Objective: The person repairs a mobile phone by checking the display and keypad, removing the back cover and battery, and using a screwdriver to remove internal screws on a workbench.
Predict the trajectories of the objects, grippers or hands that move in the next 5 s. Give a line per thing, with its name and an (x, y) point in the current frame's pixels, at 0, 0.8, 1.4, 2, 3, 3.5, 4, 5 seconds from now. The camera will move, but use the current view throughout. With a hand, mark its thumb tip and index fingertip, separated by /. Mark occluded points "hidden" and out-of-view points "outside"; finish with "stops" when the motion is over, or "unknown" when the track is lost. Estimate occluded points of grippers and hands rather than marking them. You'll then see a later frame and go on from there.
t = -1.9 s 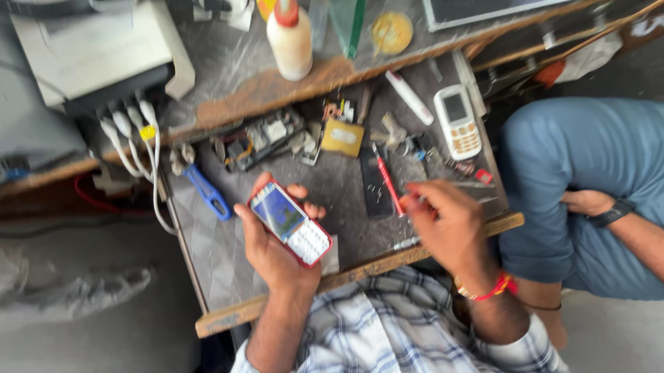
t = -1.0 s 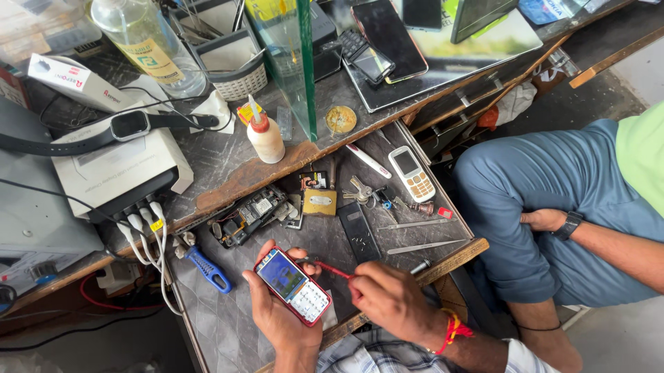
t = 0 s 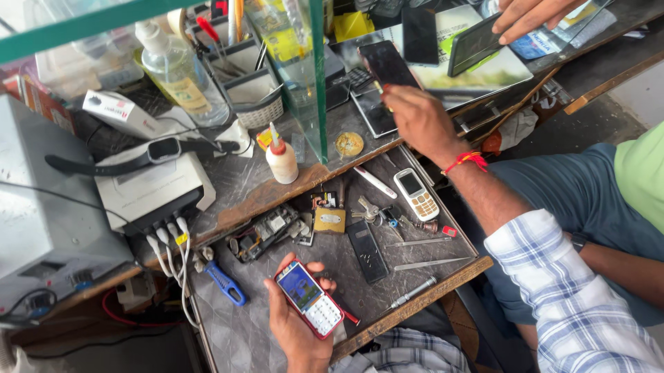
red keypad phone body: (308, 299) (319, 308) (319, 305) (314, 305) (320, 303) (321, 301) stops
black phone front cover with keypad: (362, 81) (423, 296) (466, 299) (389, 366) (318, 293) (289, 302) (290, 303) (295, 300)
left hand: (264, 282)/(293, 255) (275, 285)/(307, 262) (277, 278)/(308, 257) (270, 292)/(296, 263) (278, 307)/(295, 272) (284, 304)/(295, 271) (281, 304)/(298, 273) (292, 294)/(306, 273)
right hand: (396, 105)/(385, 96) (442, 249)/(450, 265) (438, 298)/(439, 305) (414, 350)/(399, 345) (351, 316)/(344, 274) (323, 323)/(320, 279) (323, 318)/(324, 281) (333, 322)/(332, 284)

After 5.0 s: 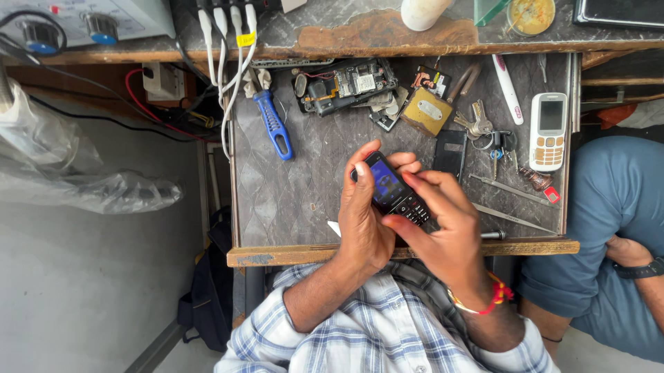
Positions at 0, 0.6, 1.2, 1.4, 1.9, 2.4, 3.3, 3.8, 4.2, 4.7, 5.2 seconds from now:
red keypad phone body: (392, 193) (397, 203) (412, 203) (415, 205) (414, 205) (411, 203) (425, 190) (416, 198) (418, 194) (415, 175) (446, 194)
black phone front cover with keypad: (394, 194) (397, 204) (411, 208) (413, 214) (413, 215) (412, 213) (422, 198) (415, 204) (413, 195) (411, 184) (419, 187)
left hand: (356, 166)/(377, 146) (364, 169)/(373, 157) (382, 180)/(384, 168) (388, 193)/(393, 178) (394, 205)/(394, 197) (398, 212)/(391, 192) (413, 202)/(420, 186) (416, 204)/(413, 191) (415, 201)/(412, 190) (373, 175)/(375, 151) (425, 201)/(428, 186)
right hand: (389, 219)/(410, 177) (432, 226)/(418, 206) (441, 224)/(427, 202) (436, 224)/(429, 202) (439, 213)/(427, 200) (436, 222)/(440, 185) (424, 206)/(428, 182) (424, 206)/(421, 183) (423, 196)/(417, 179) (436, 188)/(426, 171) (455, 200)/(454, 186)

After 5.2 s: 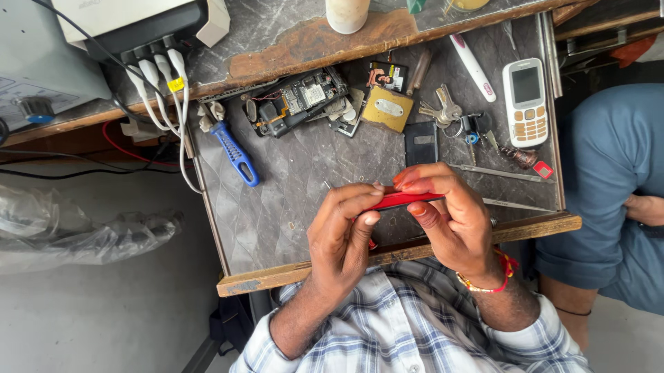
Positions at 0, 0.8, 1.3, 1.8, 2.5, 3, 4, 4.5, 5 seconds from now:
red keypad phone body: (399, 200) (387, 190) (398, 190) (382, 173) (386, 176) (382, 177) (280, 206) (280, 219) (288, 213)
black phone front cover with keypad: (373, 196) (386, 202) (398, 191) (382, 174) (386, 177) (381, 178) hidden hidden hidden
left hand: (377, 212)/(378, 196) (353, 201)/(354, 180) (383, 218)/(380, 189) (370, 209)/(364, 181) (376, 210)/(371, 182) (377, 209)/(372, 170) (222, 197)/(253, 165) (226, 201)/(259, 178) (236, 195)/(268, 174)
right hand: (411, 205)/(409, 189) (437, 198)/(422, 169) (423, 184)/(418, 157) (415, 198)/(409, 177) (415, 199)/(414, 175) (404, 212)/(416, 179) (414, 198)/(412, 185) (432, 350)/(436, 342) unknown

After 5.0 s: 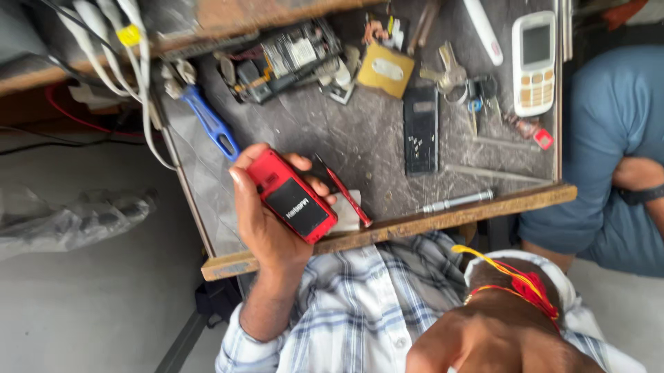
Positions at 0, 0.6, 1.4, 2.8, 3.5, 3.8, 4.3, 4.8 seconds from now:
red keypad phone body: (289, 196) (293, 208) (307, 199) (343, 187) (349, 188) stops
red precision screwdriver: (343, 192) (343, 192) hidden hidden (492, 199) (505, 210) (484, 203) (482, 200)
small white paper piece: (345, 212) (345, 212) (345, 153) hidden hidden hidden hidden hidden
left hand: (227, 176)/(263, 150) (218, 193)/(270, 160) (248, 174)/(286, 145) (327, 213)/(312, 148) (322, 207)/(331, 158) (326, 206)/(333, 154) stops

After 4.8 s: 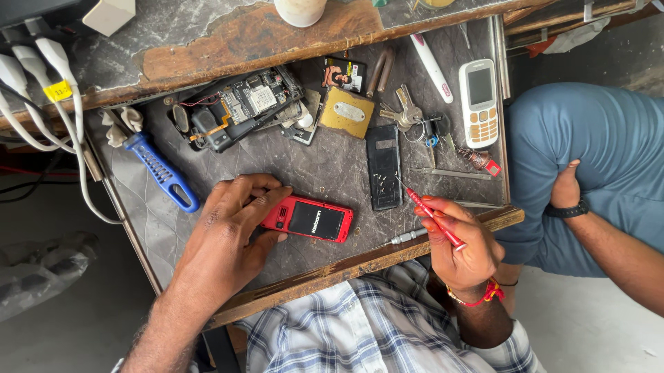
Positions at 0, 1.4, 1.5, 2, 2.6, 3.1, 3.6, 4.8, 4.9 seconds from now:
red keypad phone body: (306, 218) (282, 232) (281, 234) (283, 230) (277, 234) (285, 229) stops
red precision screwdriver: (433, 218) (329, 232) (328, 230) (323, 236) (317, 261) (322, 253) (323, 247) (289, 247) (282, 251)
left hand: (282, 243)/(289, 188) (256, 232)/(244, 167) (258, 230)/(243, 169) (263, 223)/(244, 166) (259, 227)/(237, 164) (264, 224)/(247, 167) (265, 222)/(248, 166) (258, 222)/(253, 177) (257, 223)/(255, 177)
right hand: (429, 216)/(443, 215) (322, 236)/(338, 220) (321, 233)/(338, 218) (314, 241)/(335, 224) (318, 266)/(323, 262) (321, 260)/(335, 261) (326, 252)/(339, 253) (315, 256)/(309, 260) (307, 259)/(299, 262)

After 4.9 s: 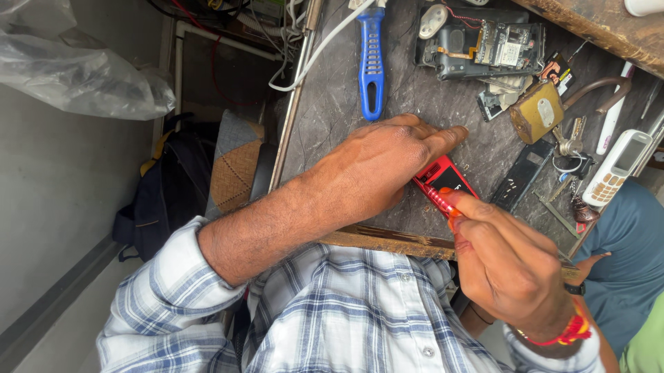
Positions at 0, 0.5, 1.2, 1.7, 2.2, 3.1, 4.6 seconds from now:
red keypad phone body: (445, 182) (436, 179) (430, 172) (425, 164) (427, 167) (425, 172) (425, 174)
red precision screwdriver: (441, 203) (439, 180) (426, 176) hidden hidden (428, 178) (427, 180)
left hand: (408, 163)/(460, 123) (420, 167)/(451, 150) (411, 165)/(445, 150) (411, 165)/(445, 148) (411, 162)/(442, 149) (412, 166)/(445, 151) (415, 173)/(444, 156)
right hand: (464, 225)/(466, 223) (467, 211)/(460, 191) (470, 202)/(478, 193) (474, 195)/(469, 177) (472, 203)/(480, 190) (479, 199)/(484, 186) (476, 203)/(479, 189)

